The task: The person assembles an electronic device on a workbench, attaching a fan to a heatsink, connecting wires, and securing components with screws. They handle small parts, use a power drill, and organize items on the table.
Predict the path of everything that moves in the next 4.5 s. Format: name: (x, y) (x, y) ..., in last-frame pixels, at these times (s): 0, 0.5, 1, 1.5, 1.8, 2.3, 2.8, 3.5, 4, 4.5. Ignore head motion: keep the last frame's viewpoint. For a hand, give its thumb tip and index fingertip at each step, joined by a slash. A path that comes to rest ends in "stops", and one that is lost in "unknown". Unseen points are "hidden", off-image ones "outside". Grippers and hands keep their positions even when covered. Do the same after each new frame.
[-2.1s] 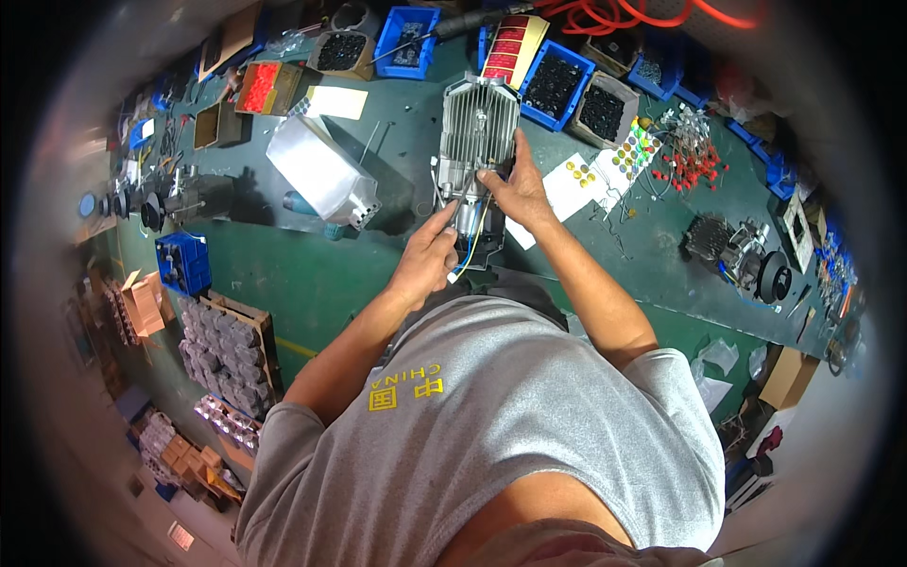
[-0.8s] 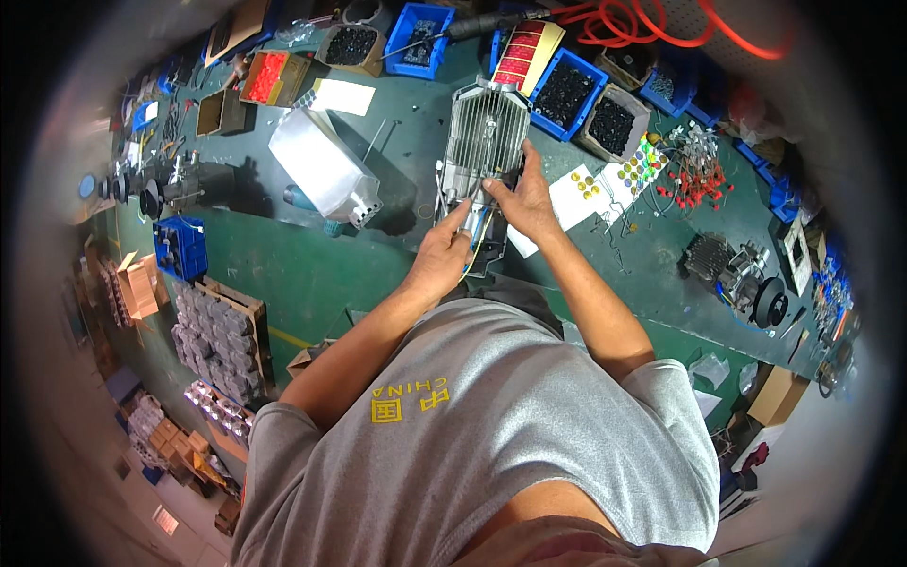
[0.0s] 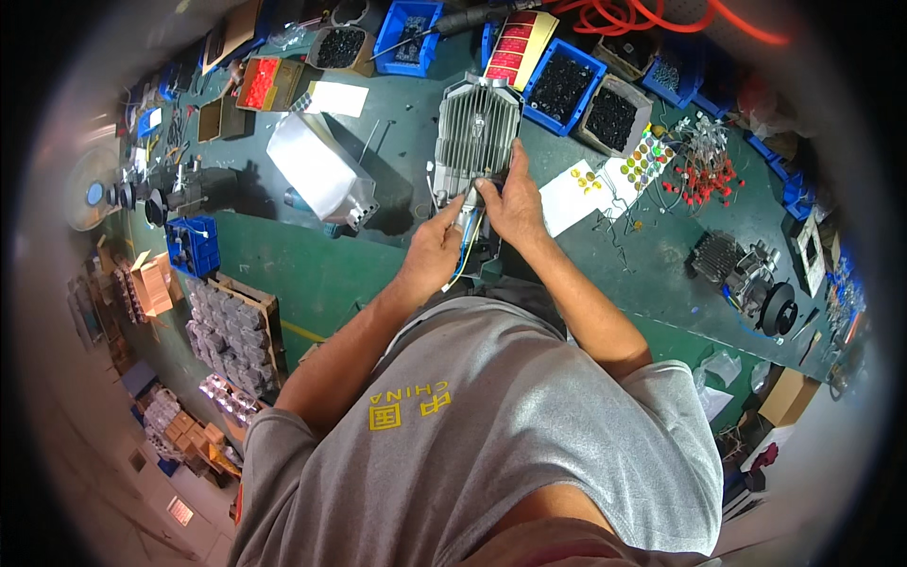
metal pliers: (465, 197) (466, 198) (456, 199) (455, 206) (441, 205) (472, 201) (472, 200) (428, 200) (390, 178) (401, 192)
left hand: (457, 227)/(459, 196) (462, 228)/(469, 199) (453, 224)/(461, 201) (452, 227)/(453, 216) (440, 226)/(442, 211) (455, 225)/(464, 199) (456, 222)/(463, 192) (432, 220)/(429, 200) (406, 196)/(401, 181) (416, 124)/(419, 111)
right hand: (483, 184)/(521, 146) (482, 182)/(521, 145) (483, 184)/(518, 142) (492, 184)/(521, 146) (487, 207)/(498, 192) (457, 225)/(453, 222) (453, 224)/(448, 220) (476, 235)/(469, 221) (550, 251)/(553, 248) (511, 376)/(509, 379)

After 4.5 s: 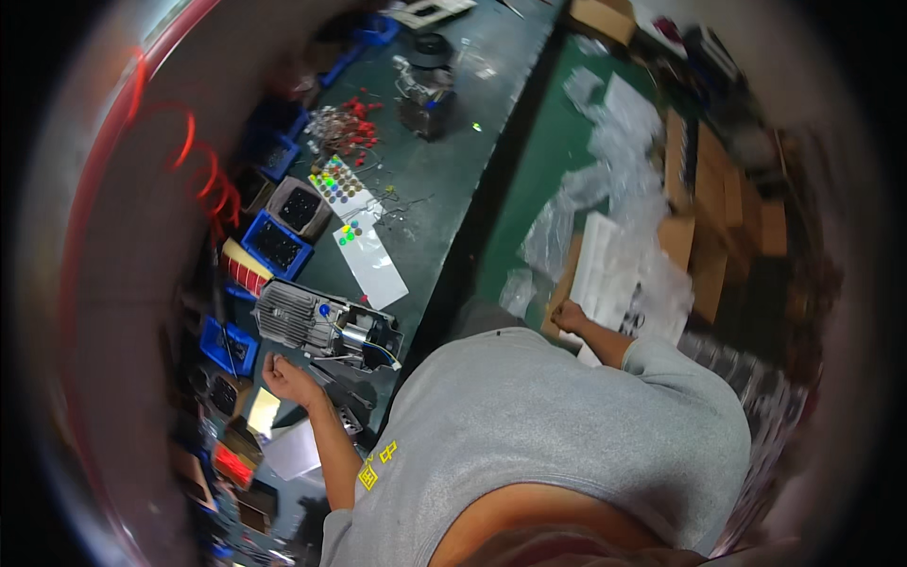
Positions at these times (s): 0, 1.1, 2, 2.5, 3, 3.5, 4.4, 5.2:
black control module with cable: hidden (612, 337) (611, 263) (546, 260) (477, 311) (431, 366) (399, 378) (404, 314)
left hand: (280, 357)/(274, 353) (467, 310)/(463, 306) (602, 270)/(584, 245) (535, 256)/(517, 224) (462, 277)/(457, 262) (385, 327)/(374, 322) (324, 344)/(304, 359) (249, 371)/(237, 391)
right hand: (551, 315)/(557, 317) (598, 342)/(607, 339) (609, 275)/(620, 275) (548, 233)/(548, 223) (465, 281)/(454, 267) (385, 334)/(358, 309) (350, 320)/(359, 325) (330, 312)/(373, 310)

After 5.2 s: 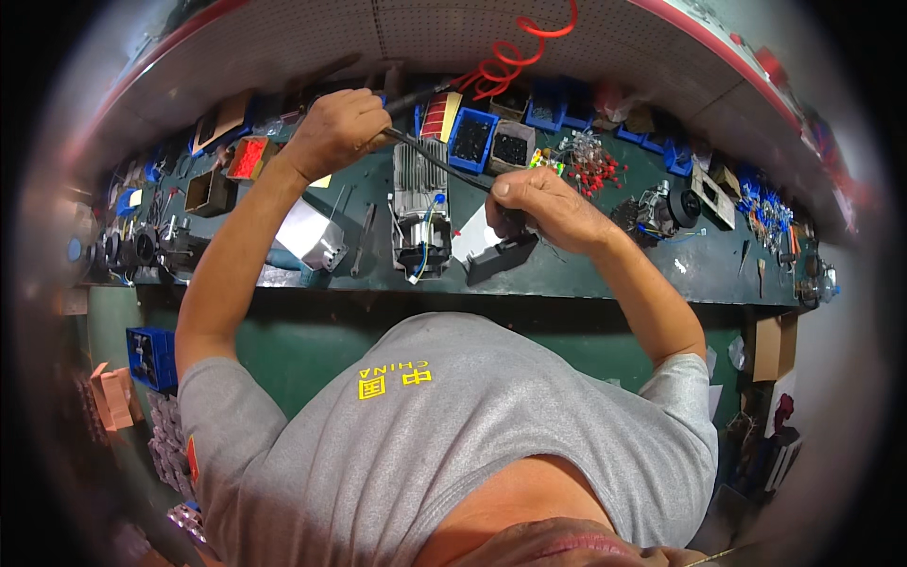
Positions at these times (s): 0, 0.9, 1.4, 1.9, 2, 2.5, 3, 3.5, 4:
black control module with cable: (502, 255) (419, 232) (397, 242) (392, 247) (390, 250) (392, 248) (392, 251) (396, 269) (390, 290)
left hand: (393, 136)/(372, 129) (403, 238)/(405, 159) (410, 255)/(401, 211) (381, 241)/(401, 229) (376, 232)/(402, 232) (397, 245)/(397, 239) (400, 262)/(394, 238) (404, 289)/(401, 252) (394, 310)/(395, 270)
right hand: (496, 188)/(500, 226) (449, 191)/(432, 207) (424, 212)/(413, 214) (406, 248)/(399, 219) (402, 244)/(398, 224) (424, 253)/(425, 255) (428, 254)/(432, 254) (432, 264)/(437, 251) (420, 279)/(412, 274)

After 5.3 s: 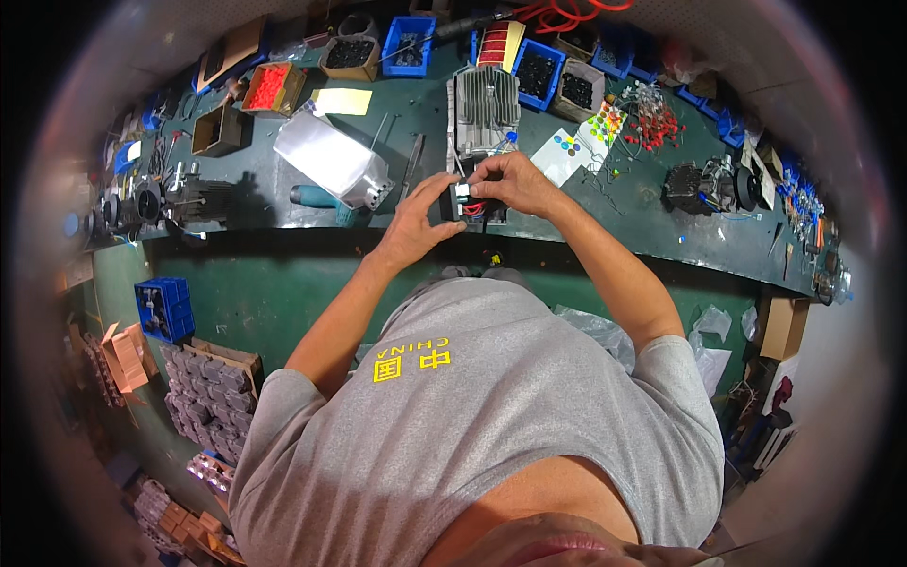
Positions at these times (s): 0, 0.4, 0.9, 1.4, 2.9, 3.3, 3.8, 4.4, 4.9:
black control module with cable: (456, 201) (466, 198) (475, 214) (501, 216) (571, 186) (570, 186) (566, 186) (533, 200) (518, 201)
left hand: (461, 227)/(455, 177) (469, 226)/(466, 174) (471, 188)/(487, 162) (537, 145)/(538, 137) (549, 167)/(552, 161) (549, 167)/(550, 158) (550, 164)/(549, 161) (515, 183)/(514, 188) (494, 173)/(489, 179)
right hand: (473, 192)/(472, 189) (477, 189)/(478, 190) (468, 232)/(479, 219) (507, 220)/(507, 214) (585, 171)/(569, 172) (583, 171)/(568, 174) (579, 169)/(563, 171) (550, 181)/(545, 194) (538, 183)/(534, 198)

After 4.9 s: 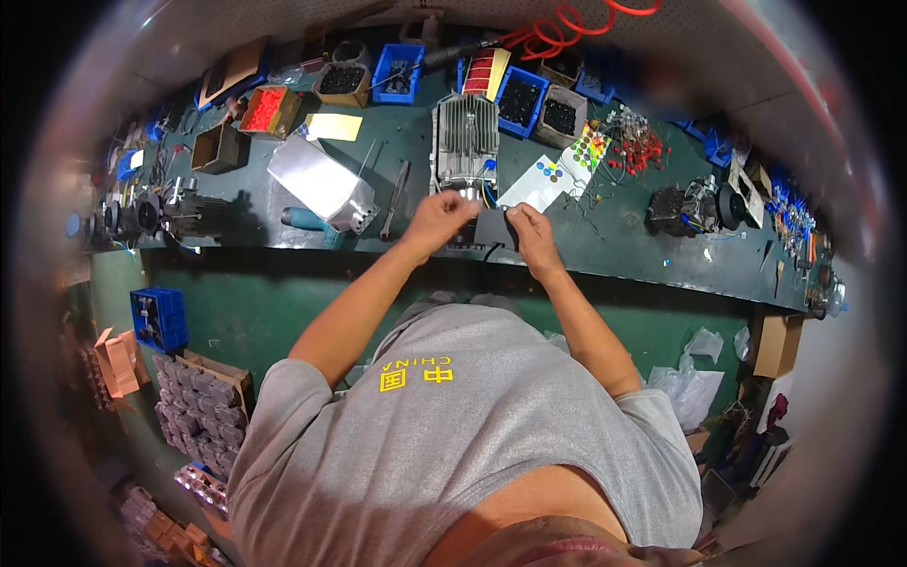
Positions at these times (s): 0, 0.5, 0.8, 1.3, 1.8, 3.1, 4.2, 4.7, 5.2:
black control module with cable: (493, 227) (526, 212) (515, 214) (507, 217) (496, 217) (469, 215) (471, 200) stops
left hand: (471, 200)/(467, 206) (434, 166)/(433, 165) (472, 205)/(479, 196) (481, 220)/(479, 213) (472, 220)/(468, 215) (455, 205)/(456, 204) (459, 193)/(454, 205) stops
right hand: (512, 209)/(509, 224) (534, 196)/(524, 210) (524, 198)/(514, 210) (515, 201)/(503, 210) (510, 200)/(500, 212) (491, 202)/(483, 196) (484, 199)/(494, 214) (482, 202)/(493, 212) (480, 206)/(493, 211)

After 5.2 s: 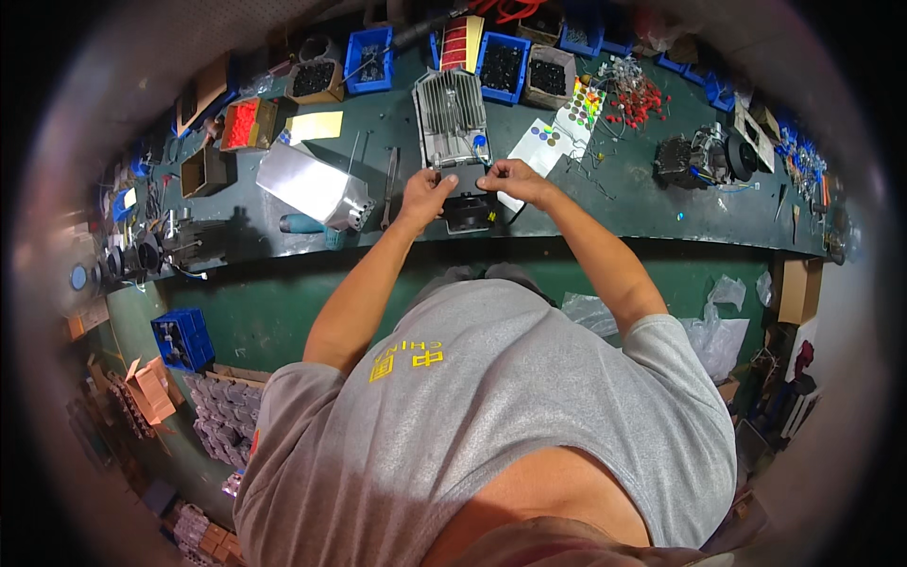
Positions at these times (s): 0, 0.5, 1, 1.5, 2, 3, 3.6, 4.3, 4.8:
left hand: (455, 179)/(446, 184) (451, 177)/(435, 167) (470, 173)/(480, 158) (471, 174)/(470, 165) stops
right hand: (477, 184)/(491, 186) (478, 187)/(490, 168) (475, 188)/(485, 172) (495, 192)/(493, 177) (509, 184)/(504, 191) (487, 184)/(493, 190) (488, 183)/(492, 188) (500, 201)/(497, 198) (494, 221)/(497, 208)

